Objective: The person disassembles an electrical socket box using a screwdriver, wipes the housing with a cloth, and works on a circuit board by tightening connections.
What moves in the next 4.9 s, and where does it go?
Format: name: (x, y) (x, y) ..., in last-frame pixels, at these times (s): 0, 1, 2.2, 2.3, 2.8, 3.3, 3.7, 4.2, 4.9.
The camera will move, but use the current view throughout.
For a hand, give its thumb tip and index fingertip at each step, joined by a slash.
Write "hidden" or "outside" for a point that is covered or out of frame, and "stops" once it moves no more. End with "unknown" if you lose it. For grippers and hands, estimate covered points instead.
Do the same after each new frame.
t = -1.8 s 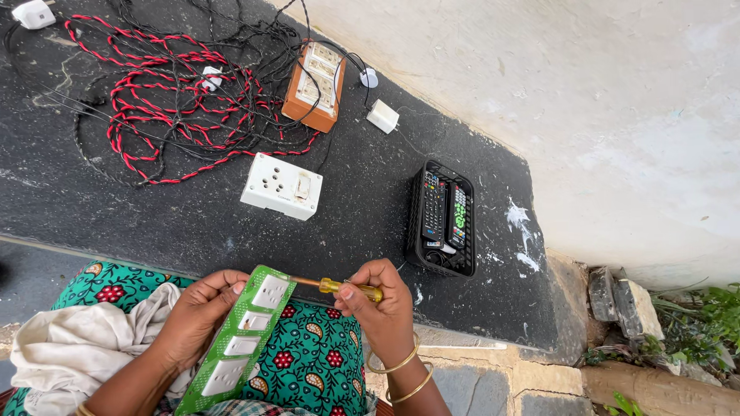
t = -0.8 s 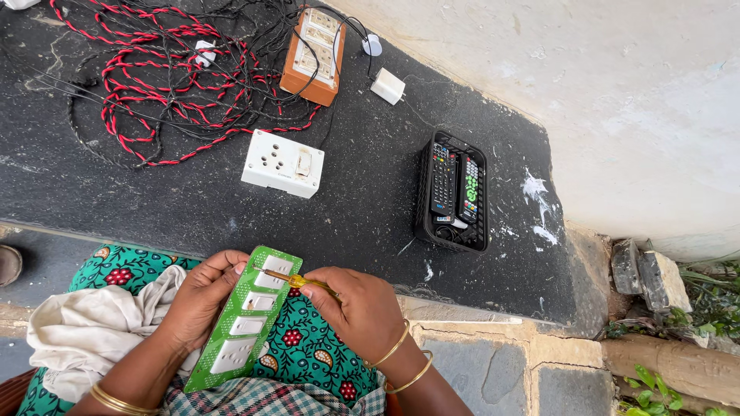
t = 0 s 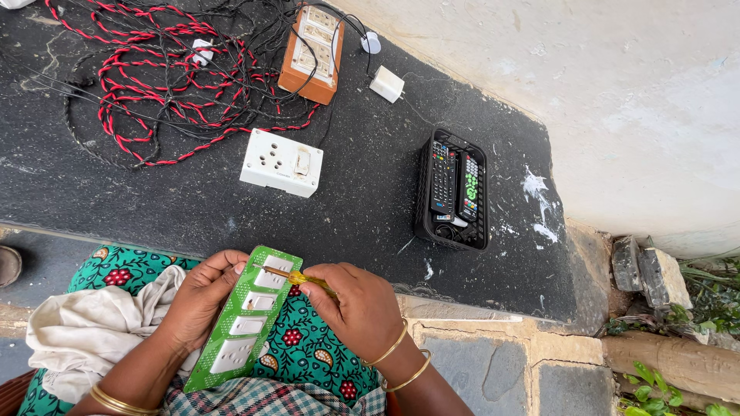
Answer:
yellow-handled screwdriver: (302, 278) (300, 283) (300, 278) (305, 281) (306, 278) (306, 278) (294, 278) (302, 289) (283, 295)
left hand: (241, 267)/(253, 265) (243, 267)/(256, 265) (247, 270)/(258, 271) (245, 270)/(257, 271) (245, 268)/(257, 271) (246, 270)/(258, 273) (246, 271)/(258, 272) (231, 286)/(236, 284) (245, 293)/(244, 289)
right hand: (302, 288)/(307, 277) (300, 296)/(303, 280) (302, 290)/(301, 281) (296, 295)/(306, 276) (298, 285)/(310, 272) (300, 287)/(310, 270) (293, 299)/(299, 281) (297, 301)/(298, 290) (290, 302)/(293, 299)

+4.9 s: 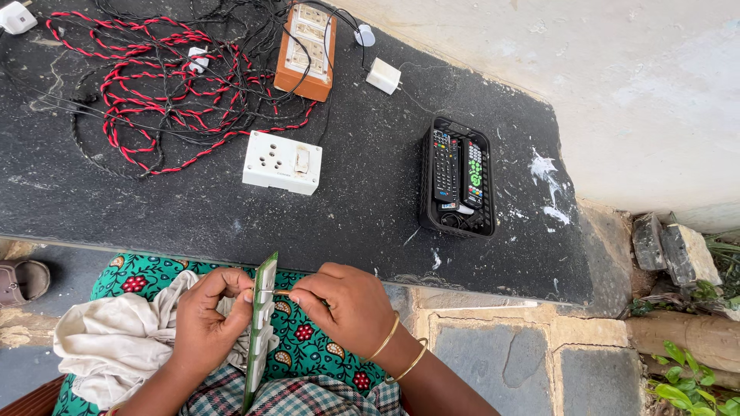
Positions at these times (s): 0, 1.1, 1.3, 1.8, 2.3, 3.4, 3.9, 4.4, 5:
yellow-handled screwdriver: (286, 292) (303, 295) (302, 293) (299, 295) (301, 296) (292, 295) (290, 296) (287, 293) (275, 294)
right hand: (293, 299)/(296, 295) (315, 302)/(289, 284) (310, 300)/(286, 284) (307, 302)/(282, 287) (301, 298)/(284, 287) (303, 293)/(295, 296) (299, 296)/(293, 298) (293, 301)/(293, 295) (296, 310)/(285, 296)

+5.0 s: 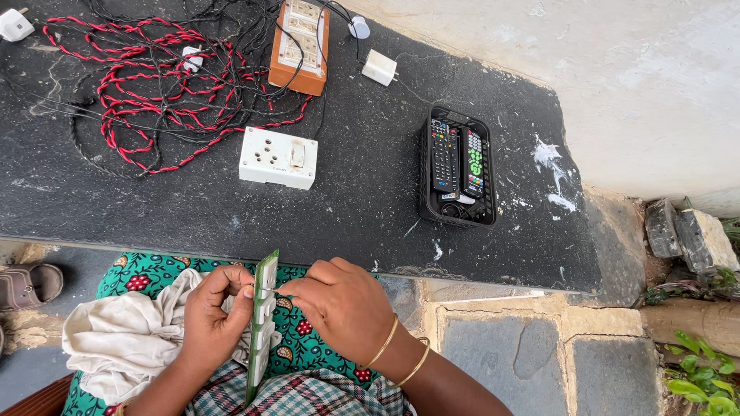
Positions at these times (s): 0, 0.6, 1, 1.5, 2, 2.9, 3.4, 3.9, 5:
yellow-handled screwdriver: (274, 289) (310, 288) (307, 287) (302, 288) (304, 288) (300, 285) (305, 284) (284, 285) (286, 284)
right hand: (295, 304)/(284, 291) (309, 298)/(296, 276) (304, 297)/(291, 281) (293, 298)/(285, 280) (289, 299)/(291, 284) (292, 296)/(291, 287) (293, 296)/(291, 283) (292, 293)/(292, 289) (288, 302)/(284, 280)

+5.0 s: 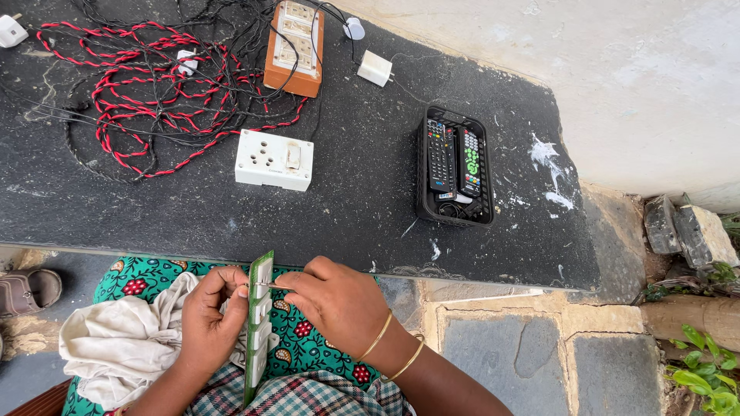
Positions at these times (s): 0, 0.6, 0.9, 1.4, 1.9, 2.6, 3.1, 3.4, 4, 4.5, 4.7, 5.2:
green switch plate with white sockets: (257, 326) (257, 325) (258, 325) (259, 326) (257, 326) (258, 326) (256, 329) (260, 338) (280, 333) stops
yellow-handled screwdriver: (281, 287) (278, 286) (273, 284) (276, 284) (270, 284) (274, 279) (272, 285) (302, 287) (308, 282) (305, 294) stops
left hand: (246, 288)/(248, 285) (245, 286)/(249, 284) (248, 286)/(250, 284) (248, 286)/(252, 284) (244, 283)/(249, 284) (227, 271)/(244, 273) (243, 272)/(255, 292) (255, 283)/(268, 306) (271, 304)/(276, 304) (273, 299)/(268, 311) (252, 289)/(269, 309) (268, 307)/(266, 301)
right hand: (284, 304)/(280, 283) (284, 299)/(282, 281) (283, 297)/(281, 281) (283, 296)/(283, 282) (290, 295)/(278, 278) (282, 290)/(280, 275) (281, 293)/(281, 281) (271, 301)/(271, 274) (283, 303)/(284, 289) (273, 315)/(283, 296) stops

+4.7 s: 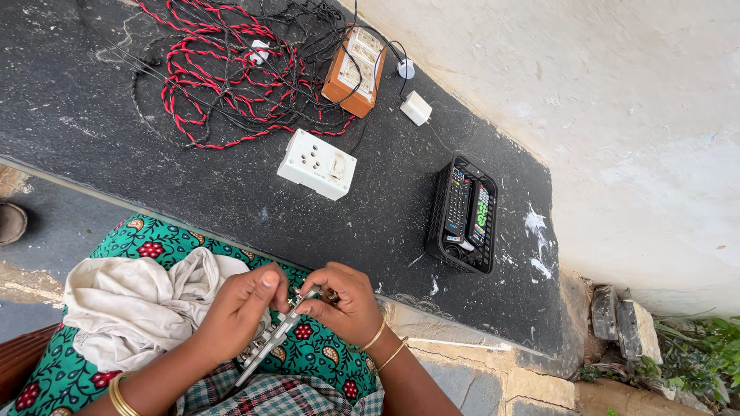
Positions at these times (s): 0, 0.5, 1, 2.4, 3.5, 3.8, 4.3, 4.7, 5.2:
green switch plate with white sockets: (275, 336) (279, 335) (271, 337) (270, 319) (295, 299) stops
yellow-handled screwdriver: (328, 296) (328, 293) (327, 291) (318, 287) (370, 229) (363, 170) (377, 172) (388, 173) (401, 180)
small metal screw: hidden hidden hidden hidden hidden (338, 161) (363, 168) (382, 172) (401, 169)
left hand: (278, 279)/(286, 303) (291, 299)/(288, 294) (265, 266)/(276, 271) (274, 279)/(289, 286) (261, 120)/(271, 125) (272, 122)/(280, 127) (285, 130)/(293, 135) (286, 135)/(296, 140) (291, 158)/(290, 149)
right hand: (297, 310)/(304, 293) (298, 306)/(307, 292) (296, 297)/(304, 286) (303, 275)/(308, 266) (354, 221)/(350, 219) (344, 163)/(344, 161) (316, 166)/(321, 163) (389, 172)/(390, 167) (411, 168)/(404, 167)

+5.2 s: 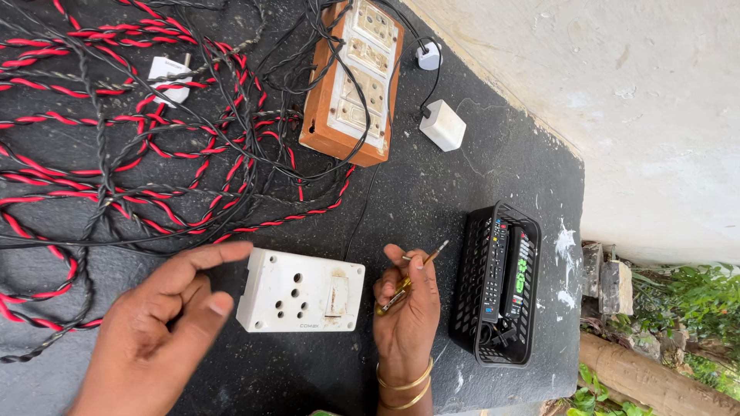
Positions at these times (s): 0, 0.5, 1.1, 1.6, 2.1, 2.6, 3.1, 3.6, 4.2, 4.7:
yellow-handled screwdriver: (407, 281) (396, 270) (386, 291) hidden hidden hidden hidden hidden hidden (387, 333)
white socket box with switch: (303, 291) (290, 312) (253, 337) (255, 340) (259, 336) (260, 334) (260, 337) (257, 336) (246, 330) (252, 330)
small metal screw: (407, 258) (366, 277) (352, 291) (343, 301) (340, 300) (339, 301) (325, 303) stops
left hand: (225, 306)/(226, 261) (251, 372)/(232, 257) (167, 381)/(202, 284) (148, 382)/(203, 296) (157, 377)/(214, 287) (176, 378)/(223, 285) (184, 378)/(223, 281) (156, 378)/(207, 289) (190, 386)/(201, 268) (198, 385)/(209, 271)
right hand: (423, 260)/(412, 258) (385, 274)/(374, 274) (367, 290)/(364, 283) (354, 299)/(353, 294) (348, 305)/(348, 291) (346, 308)/(349, 299) (377, 305)/(365, 295) (363, 307)/(346, 298) (360, 304)/(343, 294) (404, 307)/(449, 321)

